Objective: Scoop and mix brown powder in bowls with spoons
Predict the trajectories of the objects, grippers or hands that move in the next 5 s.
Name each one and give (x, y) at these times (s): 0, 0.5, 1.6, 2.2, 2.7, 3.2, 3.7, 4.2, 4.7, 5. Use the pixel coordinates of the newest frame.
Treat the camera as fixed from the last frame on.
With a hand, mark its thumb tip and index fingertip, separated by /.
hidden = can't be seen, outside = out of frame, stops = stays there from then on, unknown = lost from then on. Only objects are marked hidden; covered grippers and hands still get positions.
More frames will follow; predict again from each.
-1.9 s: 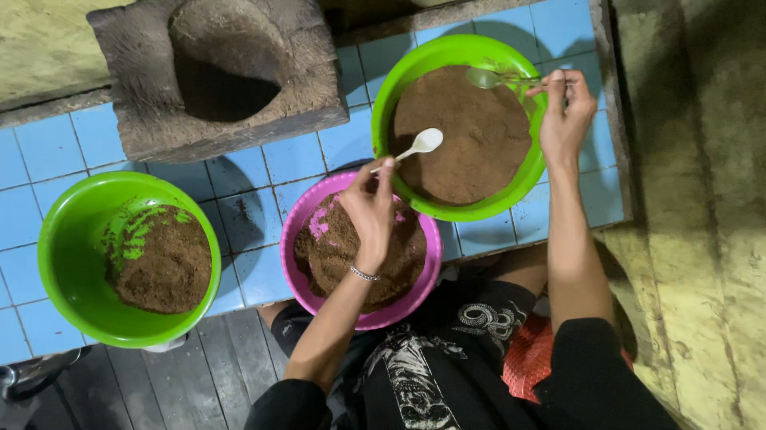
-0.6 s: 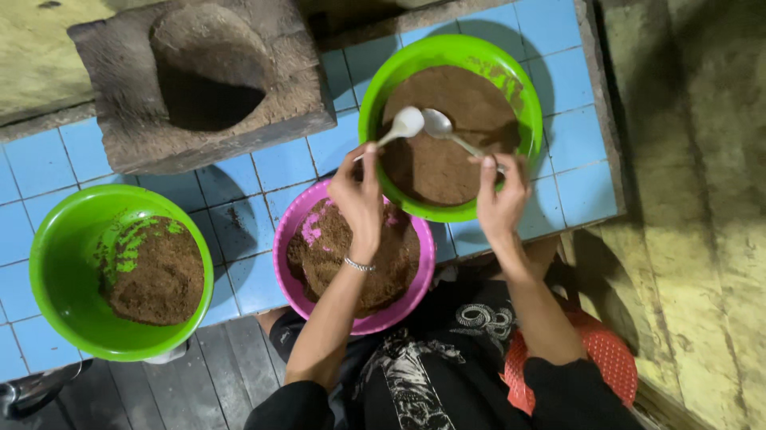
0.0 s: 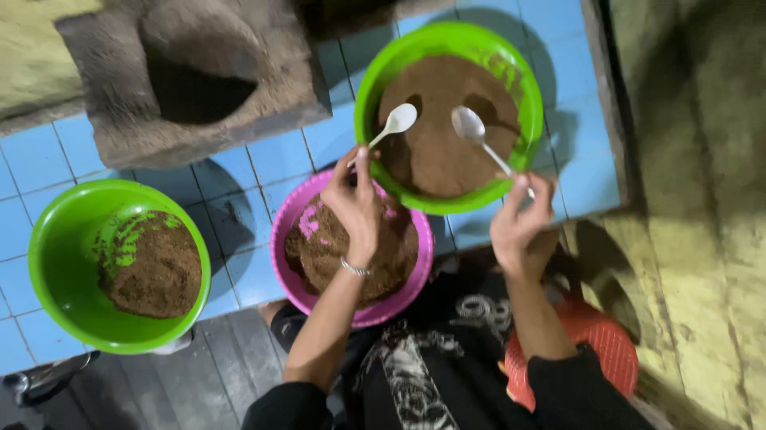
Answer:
white plastic spoon: (387, 133) (349, 137) (382, 130) (366, 121) (359, 127) (348, 131) (398, 129) (402, 144) (421, 182) (422, 174)
metal spoon: (490, 149) (438, 161) (431, 194) (456, 163) (448, 138) (447, 141) (456, 174) (499, 172) (512, 162) (512, 164)
left hand: (360, 149)/(367, 146) (317, 165)/(322, 155) (347, 129)/(355, 132) (330, 134)/(339, 131) (316, 149)/(327, 141) (315, 144)/(326, 140) (356, 131)/(362, 129) (365, 138)/(369, 138) (392, 167)/(393, 171) (393, 166)/(394, 168)
right hand: (524, 178)/(515, 177) (469, 180)/(461, 182) (461, 217)/(452, 217) (507, 180)/(489, 178) (496, 147)/(483, 145) (491, 140)/(479, 143) (501, 179)/(488, 178) (552, 163)/(534, 166) (562, 138)/(546, 144) (557, 139)/(542, 147)

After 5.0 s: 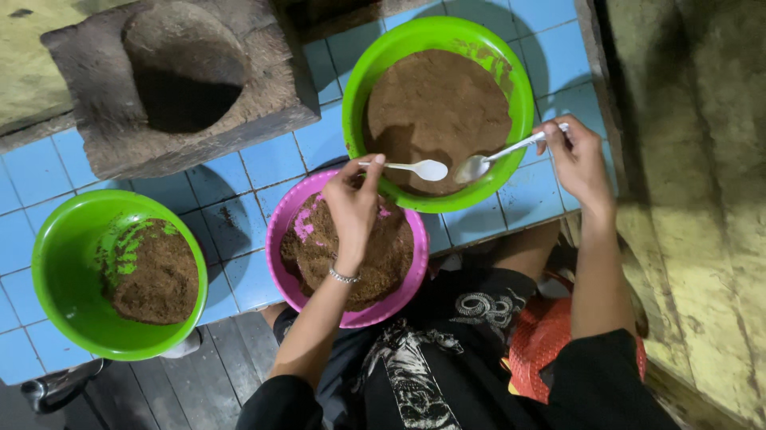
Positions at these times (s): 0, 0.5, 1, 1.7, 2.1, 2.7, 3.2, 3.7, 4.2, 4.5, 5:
white plastic spoon: (410, 167) (404, 167) (396, 163) (381, 160) (379, 160) (395, 159) (390, 149) (394, 157) (392, 155) (392, 156) (398, 154)
metal spoon: (505, 152) (496, 152) (501, 157) (464, 180) (469, 160) (518, 134) (513, 138) (510, 143) (514, 131) (513, 144) (494, 144)
left hand: (380, 160)/(382, 163) (370, 162)/(372, 164) (363, 162)/(368, 165) (342, 161)/(346, 161) (338, 161)/(342, 159) (356, 159)/(359, 158) (351, 149)/(355, 150) (366, 156)/(369, 160) (358, 158)/(362, 157) (363, 159)/(367, 161) (362, 157)/(363, 157)
right hand: (550, 124)/(535, 133) (543, 126)/(529, 134) (555, 131)/(538, 139) (511, 168)/(497, 174) (518, 147)/(502, 153) (592, 136)/(566, 142) (529, 163)/(523, 161) (513, 174)/(515, 164) (526, 147)/(522, 145) (520, 168)/(521, 164) (506, 165)/(501, 160)

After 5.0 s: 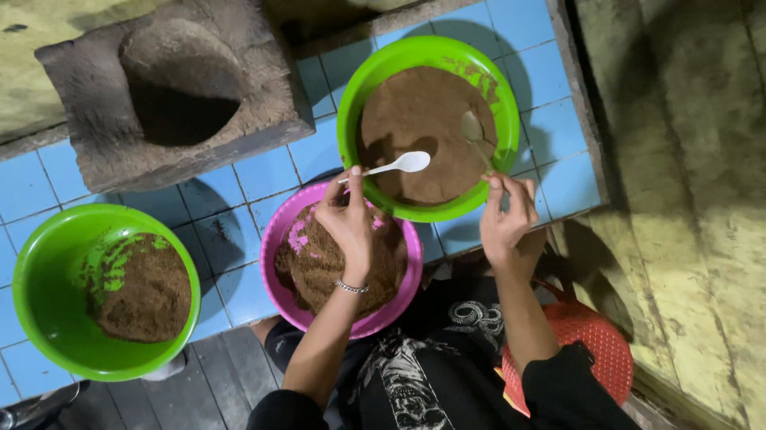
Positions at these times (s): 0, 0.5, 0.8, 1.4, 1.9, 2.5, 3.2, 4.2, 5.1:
white plastic spoon: (393, 166) (394, 163) (393, 165) (388, 171) (387, 167) (384, 172) (284, 269) (293, 277) (293, 277)
metal spoon: (483, 156) (488, 136) (494, 138) (487, 152) (488, 173) (489, 169) (405, 261) (397, 260) (403, 254)
green bowl of fine powder: (427, 129) (427, 129) (427, 129) (427, 129) (427, 129) (427, 129) (427, 129) (427, 129) (448, 113)
left hand: (358, 168)/(358, 168) (357, 166)/(362, 166) (356, 169)/(362, 167) (354, 174)/(356, 174) (351, 174)/(354, 173) (348, 173)/(351, 174) (245, 279)/(249, 278) (234, 313)/(201, 306) (330, 152)/(317, 142)
right hand: (495, 176)/(490, 171) (500, 148)/(494, 147) (514, 152)/(502, 153) (518, 173)/(503, 175) (546, 161)/(526, 163) (551, 154)/(532, 157) (453, 239)/(440, 247) (443, 236)/(442, 234) (529, 137)/(521, 134)

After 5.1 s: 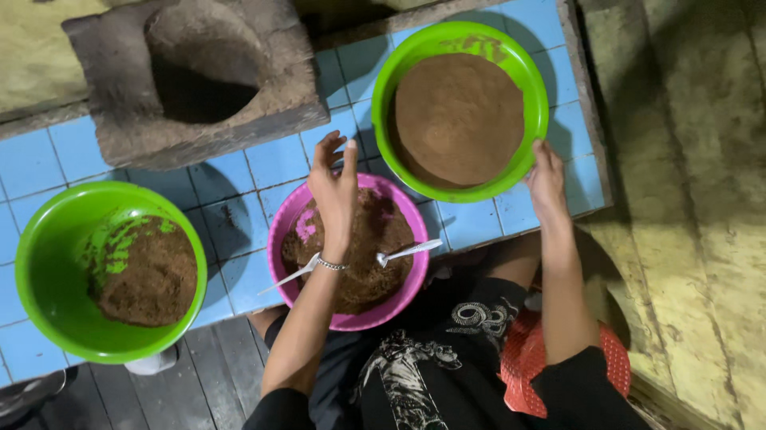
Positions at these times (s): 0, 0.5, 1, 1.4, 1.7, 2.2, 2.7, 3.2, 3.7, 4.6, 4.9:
green bowl of fine powder: (460, 112) (471, 110) (476, 117) (489, 113) (499, 111) (515, 77) (533, 41) (513, 65) stops
pink bowl of powder: (348, 252) (348, 252) (348, 252) (348, 252) (348, 252) (348, 252) (348, 252) (348, 252) (348, 252) (403, 217) (443, 209)
left hand: (349, 140)/(334, 132) (384, 118)/(387, 124) (388, 146)/(387, 148) (416, 155)/(409, 156) (423, 149)/(406, 131) (445, 128)/(430, 117) (454, 95)/(441, 88) (388, 144)/(384, 125) (251, 243)/(234, 226) (327, 225)/(323, 213) (370, 209)/(365, 195)
right hand: (538, 139)/(530, 137) (458, 202)/(454, 201) (540, 177)/(532, 182) (545, 176)/(542, 179) (526, 192)/(521, 197) (548, 162)/(545, 160) (561, 131)/(554, 132) (503, 162)/(491, 160) (448, 219)/(431, 222) (481, 236)/(478, 222) (514, 235)/(512, 221)

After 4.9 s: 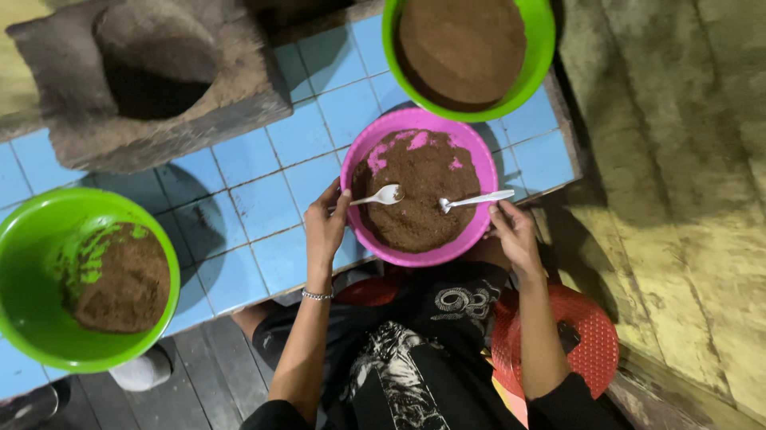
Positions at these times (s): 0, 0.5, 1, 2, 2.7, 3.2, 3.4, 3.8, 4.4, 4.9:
white plastic spoon: (370, 199) (369, 201) (363, 198) (354, 223) (354, 216) (361, 209) (350, 214) (352, 204) (353, 205) (335, 194)
metal spoon: (475, 199) (473, 205) (467, 243) (444, 255) (427, 231) (440, 211) (464, 221) (475, 187) (470, 210) (418, 208)
left hand: (346, 192)/(341, 180) (347, 204)/(338, 210) (344, 207)/(348, 200) (335, 220)/(339, 219) (337, 219)/(342, 218) (342, 213)/(346, 210) (331, 218)/(336, 215) (335, 206)/(338, 203) (337, 204)/(339, 200) (313, 207)/(317, 206)
right hand: (492, 210)/(490, 197) (489, 205)/(487, 199) (486, 245)/(482, 241) (461, 260)/(458, 258) (446, 239)/(442, 236) (462, 216)/(458, 213) (486, 219)/(482, 218) (500, 190)/(494, 192) (487, 212)/(485, 213) (434, 218)/(430, 215)

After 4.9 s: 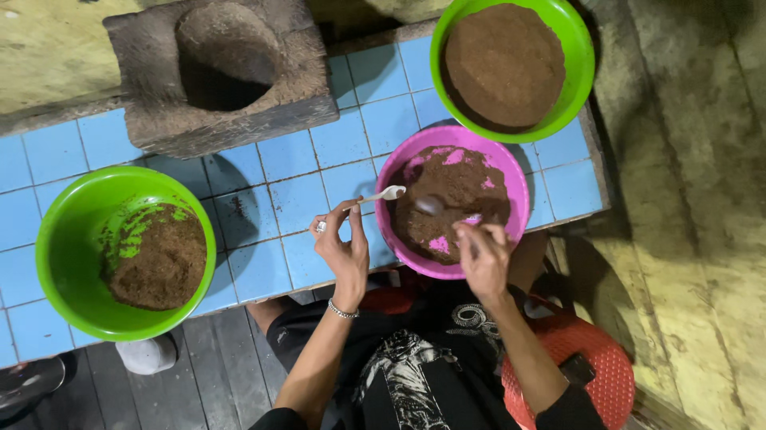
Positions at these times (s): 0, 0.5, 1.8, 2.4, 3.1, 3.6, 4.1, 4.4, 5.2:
white plastic spoon: (376, 197) (371, 223) (388, 211) (395, 223) (392, 230) (363, 209) (365, 210) (366, 209) (392, 203)
metal spoon: (451, 220) (427, 204) (482, 213) (482, 216) (444, 173) (465, 201) (425, 234) (438, 228) (444, 256)
left hand: (353, 207)/(358, 206) (356, 231)/(361, 229) (378, 234)/(388, 224) (384, 244)/(398, 240) (377, 259)/(390, 249) (343, 230)/(348, 226) (344, 225)/(348, 223) (353, 219)/(359, 216) (388, 194)/(392, 192)
right hand: (463, 233)/(458, 229) (440, 213)/(438, 210) (501, 226)/(494, 223) (500, 226)/(493, 224) (458, 179)/(451, 173) (482, 206)/(476, 204) (434, 244)/(432, 243) (444, 241)/(441, 238) (456, 270)/(451, 263)

